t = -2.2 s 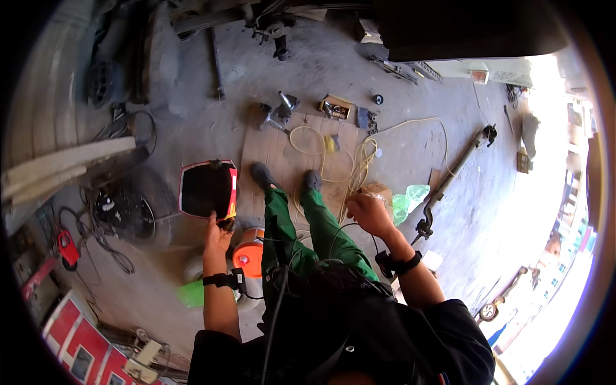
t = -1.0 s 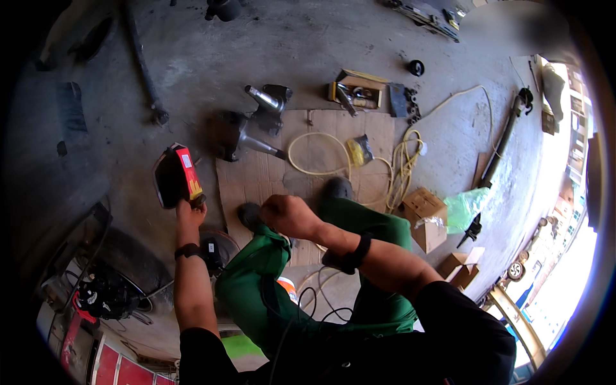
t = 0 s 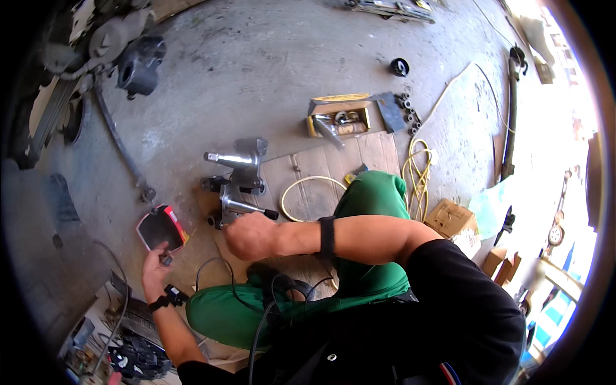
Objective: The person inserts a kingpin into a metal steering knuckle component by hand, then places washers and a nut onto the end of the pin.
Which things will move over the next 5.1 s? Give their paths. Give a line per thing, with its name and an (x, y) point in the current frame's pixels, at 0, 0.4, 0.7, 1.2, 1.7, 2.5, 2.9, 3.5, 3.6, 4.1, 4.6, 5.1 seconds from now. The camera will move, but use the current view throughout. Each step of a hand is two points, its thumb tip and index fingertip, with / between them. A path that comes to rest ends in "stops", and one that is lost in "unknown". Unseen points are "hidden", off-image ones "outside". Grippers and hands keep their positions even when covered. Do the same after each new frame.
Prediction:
red cut-open grease container: (162, 230) (151, 256) stops
bunch of red-handled hand tools: hidden (176, 165) (227, 161) (279, 141) (284, 160) stops
steel kingpin: (329, 134) (329, 134) (329, 134) (329, 134) (329, 134) (329, 134) (333, 132) (305, 156) (300, 156) (333, 152) (344, 139) (159, 197)
left hand: (162, 248)/(164, 243) (172, 165)/(179, 145) (217, 168)/(220, 145) (204, 169)/(210, 159) (204, 170)/(211, 161) (204, 175)/(214, 165) (244, 175)/(252, 170) (309, 148)/(328, 153) (294, 140)/(315, 140) (304, 141)/(308, 144) (307, 125)/(340, 129) (129, 193)/(153, 171)
right hand: (233, 241)/(239, 239) (194, 191)/(204, 192) (226, 175)/(232, 180) (276, 151)/(281, 155) (287, 176)/(289, 168) (322, 139)/(342, 144) (334, 134)/(344, 146) (315, 168)/(317, 184) (310, 168)/(312, 186) (348, 170)/(329, 181) (349, 160)/(340, 170) (259, 154)/(257, 159)

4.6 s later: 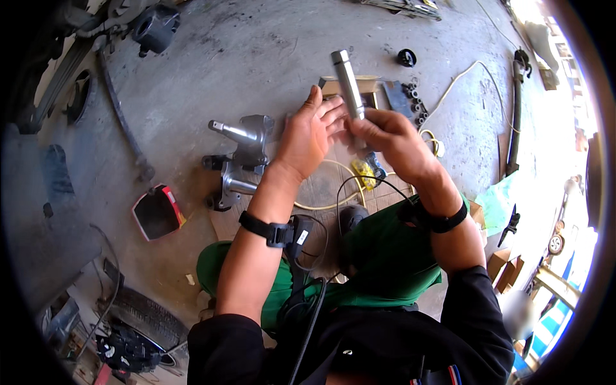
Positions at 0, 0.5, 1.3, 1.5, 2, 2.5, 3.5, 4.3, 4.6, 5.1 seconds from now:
steel kingpin: (350, 96) (149, 156) (130, 211) (133, 195) (146, 189) (151, 198) (174, 177) hidden hidden (166, 181)
black steering knuckle with steel spindle: (249, 140) (249, 140) (249, 140) (245, 127) (253, 139) (249, 134) (285, 93) (209, 145) (216, 145) (267, 132)
left hand: (311, 88)/(345, 100) (121, 141)/(149, 119) (109, 186)/(131, 171) (116, 167)/(138, 154) (133, 164)/(150, 155) (143, 170)/(155, 170) (190, 154)/(189, 154) (208, 155)/(208, 143) (188, 158)/(184, 137) (176, 168)/(174, 158)
right hand: (356, 118)/(347, 132) (262, 113)/(260, 123) (234, 112)/(230, 145) (225, 119)/(232, 125) (238, 122)/(240, 125) (236, 136)/(241, 137) (270, 177)/(279, 160) (248, 231)/(249, 214) (251, 226)/(251, 213) (278, 214)/(279, 199)

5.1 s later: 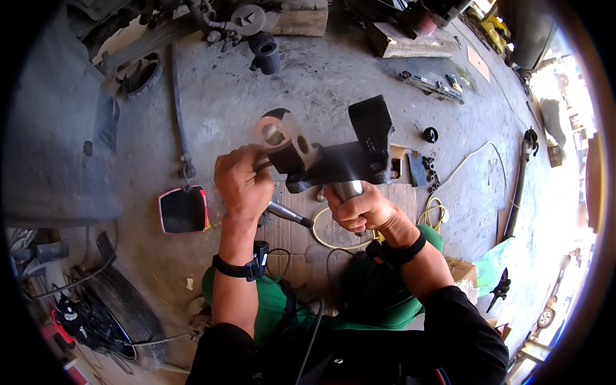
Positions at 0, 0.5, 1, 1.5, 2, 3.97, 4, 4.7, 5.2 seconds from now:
steel kingpin: (262, 164) hidden hidden hidden hidden (299, 193) (299, 194) (299, 201) (327, 187)
black steering knuckle with steel spindle: (337, 162) (291, 148) (291, 143) (321, 145) (337, 155) (382, 132) (376, 130) (398, 149) (409, 131)
left hand: (259, 162)/(265, 153) (262, 142)/(260, 134) (298, 140)/(296, 122) (283, 150)/(285, 141) (282, 154)/(281, 139) (305, 192)/(302, 189) (305, 191)/(302, 189) (301, 197)/(297, 194) (325, 157)/(323, 148)
right hand: (342, 216)/(343, 206) (306, 226)/(309, 219) (288, 212)/(280, 197) (337, 211)/(337, 207) (347, 217)/(348, 209) (367, 168)/(367, 173) (367, 166)/(367, 170) (421, 200)/(410, 198) (423, 192)/(417, 190)

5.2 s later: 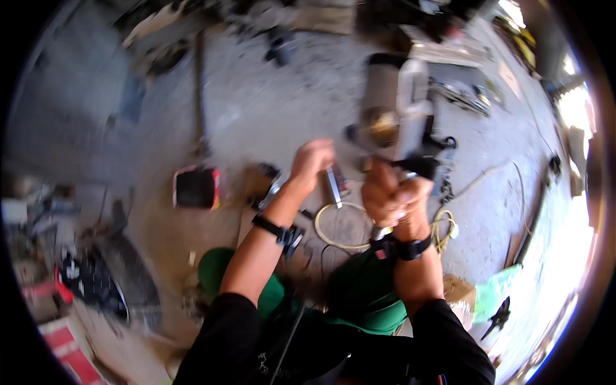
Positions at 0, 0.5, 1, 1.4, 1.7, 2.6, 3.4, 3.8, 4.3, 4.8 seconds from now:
black steering knuckle with steel spindle: (399, 130) (377, 126) (291, 129) (277, 120) (289, 124) (283, 126) (281, 139) (293, 161) (296, 165) (304, 167)
left hand: (329, 153)/(330, 144) (322, 163)/(341, 157) (333, 148)/(359, 153) (341, 147)/(360, 157) (343, 149)/(360, 158) (345, 153)/(360, 165) (314, 154)/(336, 166) (300, 157)/(338, 172) (299, 158)/(345, 172) (312, 168)/(346, 169)
right hand: (405, 195)/(403, 193) (379, 193)/(375, 186) (323, 173)/(316, 150) (295, 184)/(305, 150) (291, 197)/(321, 161) (281, 192)/(316, 160) (312, 164)/(317, 151) (304, 206)/(304, 203) (303, 205)/(304, 201) (301, 198)/(301, 182)

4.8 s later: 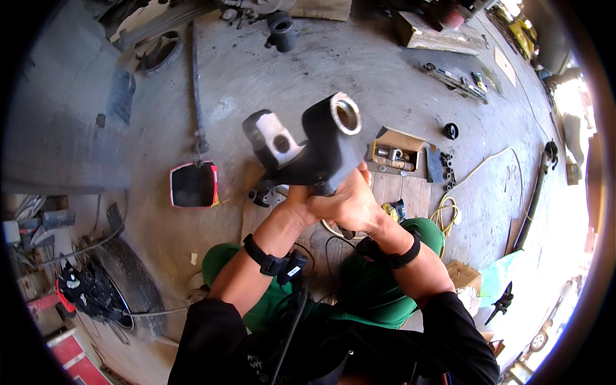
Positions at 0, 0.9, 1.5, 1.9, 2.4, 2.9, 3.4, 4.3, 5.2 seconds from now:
black steering knuckle with steel spindle: (313, 159) (335, 157) (424, 147) (433, 160) (422, 158) (414, 162) (409, 163) (399, 164) (378, 171)
left hand: (324, 161)/(358, 159) (306, 173)/(317, 172) (195, 196)/(193, 191) (214, 168)/(203, 170) (217, 171)/(198, 164) (214, 172)/(204, 164) (214, 179)/(204, 169) (214, 173)/(209, 164) (257, 192)/(273, 142)
right hand: (311, 192)/(310, 175) (316, 207)/(310, 175) (396, 181)/(395, 170) (408, 197)/(407, 185) (402, 194)/(401, 184) (393, 199)/(394, 189) (388, 201)/(388, 190) (386, 203)/(386, 193) (392, 220)/(381, 212)

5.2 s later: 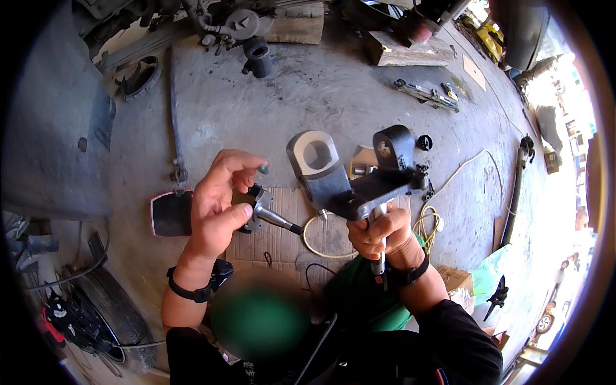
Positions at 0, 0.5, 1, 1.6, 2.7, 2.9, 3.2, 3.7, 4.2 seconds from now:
black steering knuckle with steel spindle: (361, 188) (362, 177) (360, 185) (342, 208) (338, 193) (333, 193) (330, 188) (327, 189) (332, 182)
left hand: (246, 214)/(260, 164) (283, 225)/(314, 171) (279, 234)/(310, 182) (260, 242)/(296, 193) (341, 221)/(333, 154) (344, 229)/(336, 158) (310, 187)/(335, 156) (291, 185)/(319, 155) (289, 207)/(313, 164)
right hand: (378, 232)/(367, 226) (381, 222)/(373, 222) (359, 236)/(358, 236) (337, 241)/(337, 219) (338, 219)/(354, 187) (334, 218)/(351, 188) (333, 215)/(348, 182) (355, 207)/(363, 201) (350, 206)/(359, 197)

